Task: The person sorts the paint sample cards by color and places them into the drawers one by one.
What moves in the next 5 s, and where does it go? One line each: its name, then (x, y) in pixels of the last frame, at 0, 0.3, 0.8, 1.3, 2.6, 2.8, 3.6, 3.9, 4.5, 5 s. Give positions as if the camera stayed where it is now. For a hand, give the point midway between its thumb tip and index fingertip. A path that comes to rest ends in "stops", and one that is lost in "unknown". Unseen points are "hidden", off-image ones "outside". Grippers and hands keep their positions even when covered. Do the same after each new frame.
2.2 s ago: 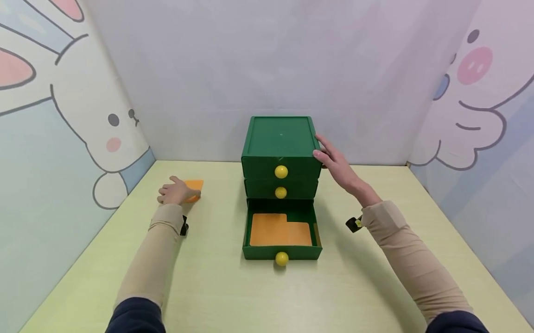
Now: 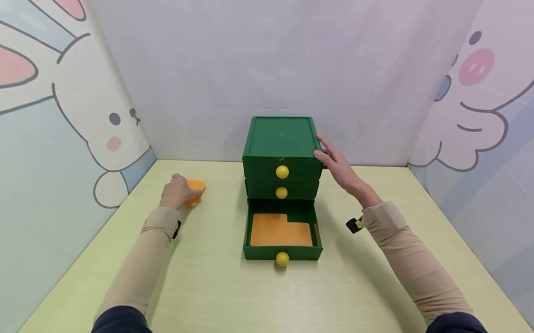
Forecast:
orange paint sample card: (194, 191) (201, 190) (214, 196) (228, 208) (258, 231) (258, 229) (269, 229) (271, 225) stops
left hand: (186, 187) (192, 186) (208, 195) (221, 202) (263, 206) (250, 212) (257, 224) (281, 247) (291, 268) (291, 265)

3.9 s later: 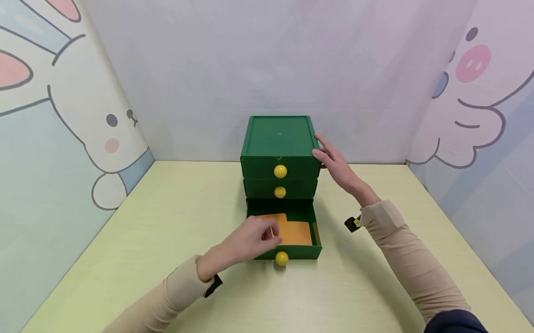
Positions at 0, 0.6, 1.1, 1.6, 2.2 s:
green drawer with yellow knob: (281, 234) (281, 234) (282, 234) (282, 229) (280, 222)
left hand: (280, 246) (290, 267) (291, 264) (288, 256) (287, 241)

